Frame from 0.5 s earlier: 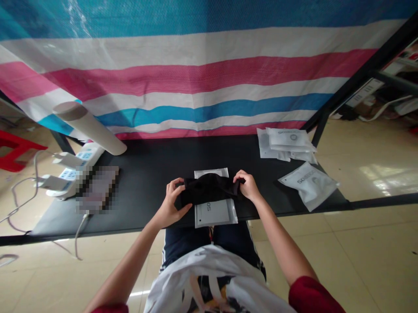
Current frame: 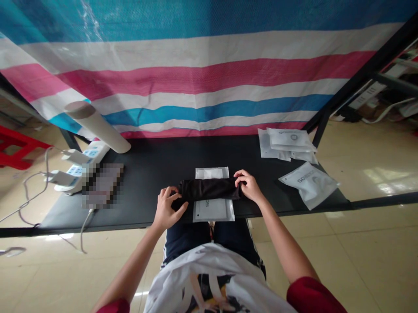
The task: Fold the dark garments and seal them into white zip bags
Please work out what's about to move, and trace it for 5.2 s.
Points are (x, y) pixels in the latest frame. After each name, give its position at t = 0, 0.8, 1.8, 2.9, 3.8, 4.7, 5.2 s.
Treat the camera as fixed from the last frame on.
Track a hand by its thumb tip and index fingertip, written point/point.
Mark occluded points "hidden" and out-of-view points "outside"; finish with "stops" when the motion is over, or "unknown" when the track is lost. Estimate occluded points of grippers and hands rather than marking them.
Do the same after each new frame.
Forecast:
dark garment: (208, 189) (209, 189) (217, 190) (216, 174) (219, 175) (236, 178) (236, 180)
white zip bag: (213, 202) (213, 202) (218, 195) (224, 196) (217, 195) (205, 185) (199, 188)
left hand: (185, 201)/(183, 201) (185, 195)/(190, 191) (210, 217)/(219, 204) (209, 179)/(207, 173) (203, 184)/(198, 169) (226, 191)/(217, 185) (219, 196)/(212, 194)
right hand: (241, 184)/(236, 188) (230, 184)/(230, 185) (237, 175)/(234, 176) (218, 187)/(211, 179) (220, 181)/(221, 177) (244, 172)/(237, 169) (244, 174)/(238, 173)

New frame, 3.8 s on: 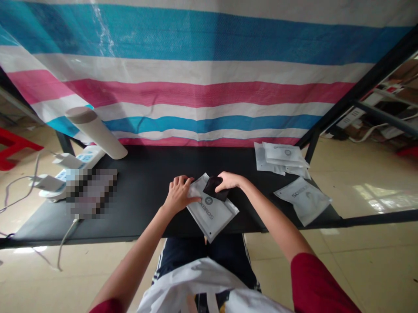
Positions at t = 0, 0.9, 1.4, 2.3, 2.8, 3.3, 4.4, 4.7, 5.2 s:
dark garment: (215, 187) (232, 191) (232, 192) (230, 205) (215, 192) (216, 193) (218, 194) hidden hidden
white zip bag: (212, 208) (201, 197) (195, 199) (192, 199) (191, 198) (190, 198) (201, 192) (197, 202) (199, 200)
left hand: (199, 196)/(194, 179) (222, 203)/(212, 197) (214, 209)/(207, 207) (207, 207)/(205, 208) (205, 205)/(205, 204) (205, 206)/(204, 204) (214, 203)/(213, 210) (216, 204)/(213, 207) (214, 220)/(215, 222)
right hand: (215, 193)/(217, 189) (240, 185)/(233, 181) (240, 186)/(234, 185) (241, 185)/(234, 191) (219, 194)/(217, 187) (214, 196)/(216, 188) (208, 193)/(210, 196) (210, 194)/(207, 198) (216, 215)/(223, 214)

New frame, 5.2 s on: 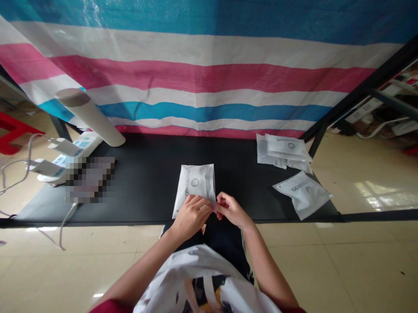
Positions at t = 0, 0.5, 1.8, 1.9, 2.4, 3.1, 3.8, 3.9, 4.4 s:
white zip bag: (195, 190) (200, 200) (294, 179) stops
white zip bag: (303, 193) (303, 193) (298, 194) (297, 195) (295, 196) (264, 207) (195, 197) stops
left hand: (211, 210)/(211, 212) (214, 225)/(217, 228) (203, 217)/(207, 214) (204, 218)/(207, 216) (204, 221)/(207, 219) (200, 224)/(204, 224) (197, 164)/(197, 157) (204, 162)/(203, 158) (204, 169)/(205, 171)
right hand: (212, 206)/(220, 205) (213, 169)/(219, 172) (302, 191)/(311, 191) (299, 193)/(310, 191) (301, 195)/(317, 197) (260, 207)/(269, 193) (209, 173)/(210, 164) (213, 168)/(213, 168) (207, 169)/(206, 172)

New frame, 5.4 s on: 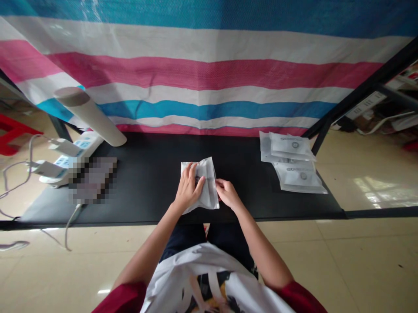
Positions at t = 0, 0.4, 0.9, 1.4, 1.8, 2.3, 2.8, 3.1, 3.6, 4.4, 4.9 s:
white zip bag: (201, 185) (201, 186) (207, 187) (204, 194) stops
dark garment: hidden hidden (233, 179) (207, 180) (207, 176) (211, 173) (213, 185) (209, 185) (201, 186) (205, 180) (205, 180)
left hand: (204, 178)/(198, 164) (205, 182)/(201, 167) (211, 182)/(211, 172) (189, 184)/(180, 171) (188, 186)/(191, 168) (188, 180)/(187, 178) (212, 194)/(205, 180) (187, 181)/(186, 181) (167, 187)/(159, 179) (181, 186)/(172, 170) (180, 186)/(169, 171)
right hand: (213, 183)/(210, 183) (206, 183)/(208, 183) (238, 173)/(234, 174) (231, 176)/(237, 176) (236, 176)/(232, 175) (233, 176)/(233, 177) (236, 176)/(229, 176) (223, 183)/(221, 177) (226, 183)/(223, 178) (231, 183)/(232, 172) (231, 183)/(232, 172)

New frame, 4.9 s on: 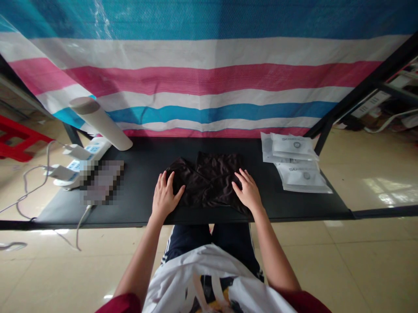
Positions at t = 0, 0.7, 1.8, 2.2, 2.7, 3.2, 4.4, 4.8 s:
dark garment: (208, 181) (208, 181) (220, 181) (216, 185) (213, 189) (213, 183) (211, 193) (211, 187)
left hand: (183, 187)/(173, 172) (183, 187)/(175, 175) (207, 176)/(208, 169) (192, 214)/(201, 196) (188, 214)/(190, 215) (192, 183)/(185, 178) (187, 204)/(192, 197) (189, 197)/(192, 192)
right hand: (234, 183)/(234, 173) (233, 183)/(233, 173) (238, 181)/(237, 174) (237, 210)/(236, 197) (242, 204)/(240, 205) (236, 185)/(241, 178) (244, 193)/(237, 196) (236, 188)/(238, 183)

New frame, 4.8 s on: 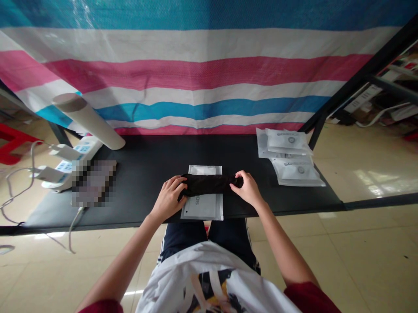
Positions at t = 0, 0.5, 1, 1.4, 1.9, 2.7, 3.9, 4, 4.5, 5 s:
white zip bag: (203, 197) (203, 197) (203, 197) (203, 197) (203, 197) (203, 197) (203, 192) (203, 192) (199, 189) (196, 178)
dark garment: (207, 184) (209, 186) (209, 186) (209, 186) (208, 178) (209, 170) (225, 169) (224, 170) (236, 165) (214, 187)
left hand: (184, 195)/(188, 190) (209, 217)/(214, 213) (208, 229)/(221, 208) (207, 205)/(206, 183) (206, 183)/(200, 173) (208, 199)/(206, 187) (224, 204)/(216, 201) (224, 205)/(216, 202) (214, 197)/(211, 199) (205, 184)/(204, 190)
right hand: (232, 184)/(234, 179) (219, 163)/(215, 151) (219, 163)/(219, 155) (234, 176)/(232, 175) (209, 199)/(205, 186) (208, 169)/(210, 163) (228, 174)/(228, 161) (227, 177)/(227, 162) (238, 162)/(237, 159) (216, 184)/(214, 182)

